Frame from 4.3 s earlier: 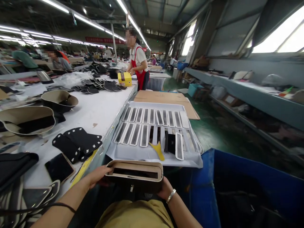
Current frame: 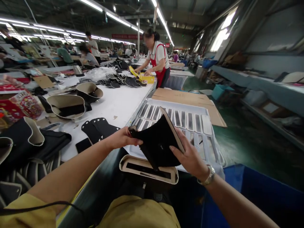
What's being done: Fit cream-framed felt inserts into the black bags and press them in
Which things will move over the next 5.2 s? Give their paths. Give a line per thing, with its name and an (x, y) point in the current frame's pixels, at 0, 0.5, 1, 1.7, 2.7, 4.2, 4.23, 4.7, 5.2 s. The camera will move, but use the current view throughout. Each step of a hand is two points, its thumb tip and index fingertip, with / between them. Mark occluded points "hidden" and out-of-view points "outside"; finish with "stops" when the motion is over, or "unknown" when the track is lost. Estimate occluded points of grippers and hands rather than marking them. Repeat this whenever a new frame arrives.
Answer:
cream-framed felt insert with black lining: (159, 142) (147, 151) (154, 158) (148, 166) (149, 167) stops
left hand: (143, 145)/(140, 145) (131, 159)/(129, 157) (123, 149)/(125, 147) (122, 168)/(124, 150) (124, 166)/(127, 165) (120, 177)/(125, 175) (121, 176)/(125, 175) (124, 171)/(124, 174) (131, 175)/(132, 175)
right hand: (172, 146)/(175, 129) (162, 163)/(154, 145) (167, 164)/(156, 150) (152, 167)/(141, 159) (152, 170)/(140, 163) (152, 172)/(140, 163) (152, 172)/(140, 163) (149, 172)/(140, 164) (154, 183)/(142, 162)

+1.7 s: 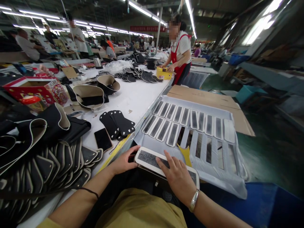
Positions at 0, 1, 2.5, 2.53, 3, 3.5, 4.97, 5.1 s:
black bag with cream rim: (161, 178) (161, 176) (159, 177) (159, 178) (159, 175) (157, 178) (155, 175) (155, 175)
left hand: (138, 164)/(141, 146) (139, 162)/(142, 161) (135, 172)/(139, 171) (136, 172)/(140, 171) (140, 167)/(139, 170) (145, 172)/(146, 173) (172, 189)/(180, 185) (174, 190)/(186, 187)
right hand: (170, 169)/(157, 159) (168, 172)/(156, 162) (167, 173)/(155, 161) (167, 173)/(155, 161) (165, 173)/(155, 162) (169, 185)/(158, 161) (195, 174)/(189, 166) (194, 175)/(190, 165)

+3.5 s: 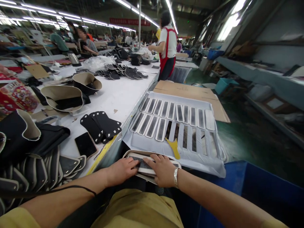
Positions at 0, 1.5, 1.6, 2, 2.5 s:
left hand: (133, 172)/(134, 172) (159, 183)/(167, 178) (162, 184)/(172, 179) (164, 183)/(165, 184) (164, 185)/(163, 184)
right hand: (157, 180)/(145, 159) (180, 165)/(174, 158) (179, 166)/(175, 157) (176, 166)/(174, 151) (177, 171)/(184, 176)

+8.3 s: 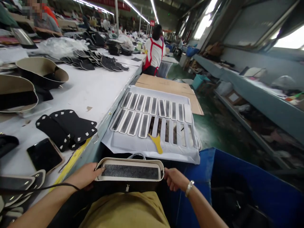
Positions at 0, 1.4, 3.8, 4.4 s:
left hand: (106, 167)/(100, 174) (95, 168)/(95, 173) (99, 173)/(99, 178) (97, 172)/(96, 178)

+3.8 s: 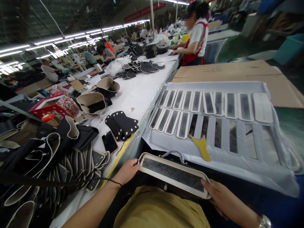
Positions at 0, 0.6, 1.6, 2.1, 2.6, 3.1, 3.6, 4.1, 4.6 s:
left hand: (141, 165)/(141, 169) (139, 163)/(139, 169) (143, 158)/(140, 167) (142, 158)/(138, 167) (143, 157)/(139, 166) (144, 158)/(140, 166) (144, 158)/(139, 167) (143, 157)/(143, 163) (145, 160)/(140, 160)

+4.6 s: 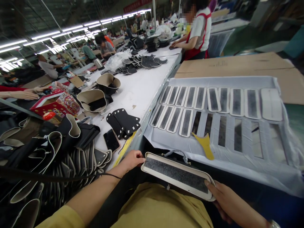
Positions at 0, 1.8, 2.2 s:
cream-framed felt insert with black lining: (177, 175) (182, 178) (171, 173)
left hand: (148, 160)/(142, 160) (169, 188)/(171, 172) (190, 195)/(195, 190)
right hand: (205, 181)/(206, 193) (191, 171)/(195, 185) (206, 181)/(207, 199)

